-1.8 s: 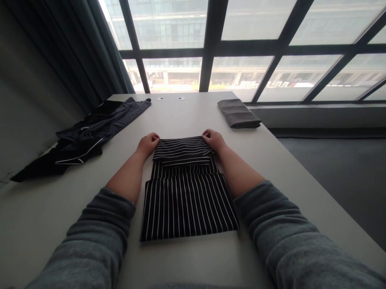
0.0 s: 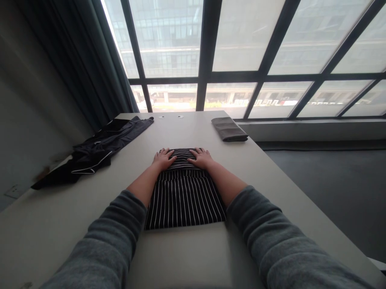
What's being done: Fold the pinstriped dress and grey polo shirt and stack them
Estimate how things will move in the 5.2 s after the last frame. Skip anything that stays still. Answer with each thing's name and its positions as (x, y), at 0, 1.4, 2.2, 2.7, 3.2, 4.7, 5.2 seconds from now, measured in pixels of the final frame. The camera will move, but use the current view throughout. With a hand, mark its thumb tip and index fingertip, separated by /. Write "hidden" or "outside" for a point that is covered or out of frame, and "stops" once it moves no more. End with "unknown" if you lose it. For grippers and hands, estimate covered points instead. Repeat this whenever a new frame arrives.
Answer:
black pinstriped dress: (184, 186) (183, 212) (184, 210) (185, 212) (184, 213) (187, 204) (187, 193)
left hand: (176, 157)/(174, 151) (161, 160)/(161, 161) (180, 175)/(182, 163) (176, 221)/(187, 204) (165, 286)/(185, 252) (148, 187)/(151, 186) (156, 176)/(158, 175)
right hand: (187, 160)/(190, 150) (205, 160)/(204, 160) (193, 175)/(193, 163) (208, 196)/(199, 182) (223, 280)/(201, 255) (220, 182)/(218, 181) (210, 174)/(211, 175)

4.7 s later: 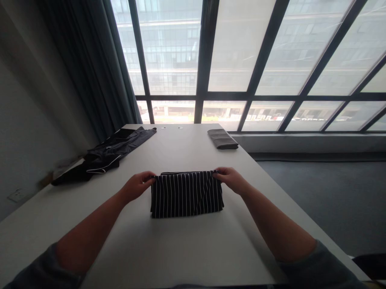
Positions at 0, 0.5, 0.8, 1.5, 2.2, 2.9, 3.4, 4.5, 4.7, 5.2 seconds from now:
left hand: (156, 179)/(157, 179) (160, 174)/(161, 174) (169, 171)/(172, 168) (173, 177)/(172, 170) (190, 181)/(190, 173) (184, 179)/(184, 172) (185, 176)/(185, 172) (161, 183)/(157, 172) (163, 183)/(163, 173) (164, 184)/(163, 174)
right hand: (212, 175)/(211, 176) (206, 174)/(206, 176) (202, 169)/(199, 164) (191, 179)/(194, 171) (192, 179)/(197, 170) unknown

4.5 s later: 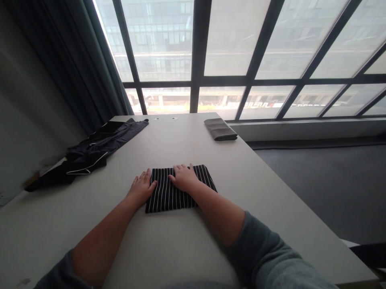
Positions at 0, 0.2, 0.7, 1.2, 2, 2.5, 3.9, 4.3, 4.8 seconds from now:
left hand: (154, 182)/(149, 170) (156, 182)/(156, 171) (157, 183)/(156, 172) (157, 181)/(156, 171) (155, 181)/(161, 173) (150, 175)/(154, 174) (151, 178)/(153, 177) (151, 177)/(152, 178) (152, 178)/(151, 179)
right hand: (169, 175)/(174, 166) (169, 177)/(171, 169) (196, 172)/(199, 166) (200, 171)/(200, 164) (200, 169)/(199, 166) (204, 180)/(193, 166) (196, 183)/(190, 180) (198, 186)/(187, 172) (196, 167)/(184, 162)

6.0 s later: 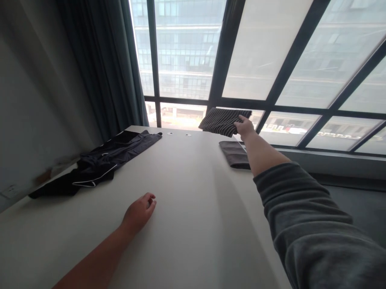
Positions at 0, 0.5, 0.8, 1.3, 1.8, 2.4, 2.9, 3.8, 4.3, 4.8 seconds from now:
black pinstriped dress: (223, 121) (230, 135) (234, 142) (240, 154) stops
left hand: (153, 202)/(154, 200) (154, 202)/(155, 203) (154, 203)/(155, 203) (155, 204)/(155, 204) (155, 205)/(156, 204) (158, 207)/(161, 201) (172, 211)/(176, 201) (144, 198)/(143, 188) (100, 188)/(93, 179) (98, 178)/(99, 177)

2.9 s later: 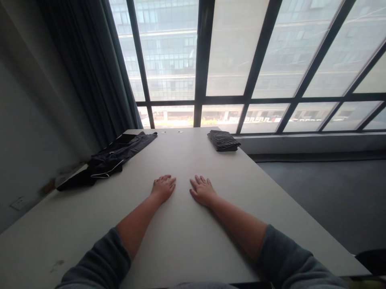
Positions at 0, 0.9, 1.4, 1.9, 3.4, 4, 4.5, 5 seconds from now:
grey polo shirt with white trim: (118, 153) (118, 153) (118, 153) (118, 153) (171, 172) (175, 176) (174, 177) (176, 164)
left hand: (174, 184)/(176, 179) (150, 180)/(148, 174) (114, 176)/(107, 170) (111, 169)/(111, 169) (169, 194)/(171, 186) (168, 181)/(167, 183) (167, 182)/(168, 183) (142, 170)/(145, 175)
right hand: (190, 190)/(191, 180) (189, 195)/(188, 184) (180, 211)/(176, 193) unknown

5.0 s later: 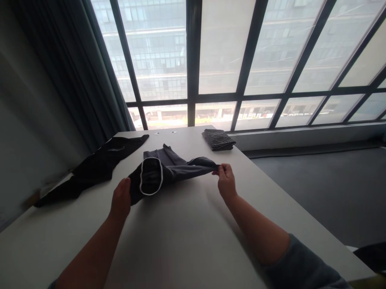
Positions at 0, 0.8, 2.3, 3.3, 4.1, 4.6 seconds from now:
grey polo shirt with white trim: (169, 169) (182, 190) (179, 180) (179, 185) stops
left hand: (130, 179)/(134, 184) (138, 206)/(131, 219) (173, 212)/(172, 207) (168, 198)/(168, 198) (171, 212)/(175, 209) (163, 195)/(163, 191)
right hand: (220, 166)/(219, 168) (226, 195)/(232, 198) (190, 203)/(187, 189) (193, 192)/(195, 189) (202, 195)/(206, 199) (197, 198)/(199, 197)

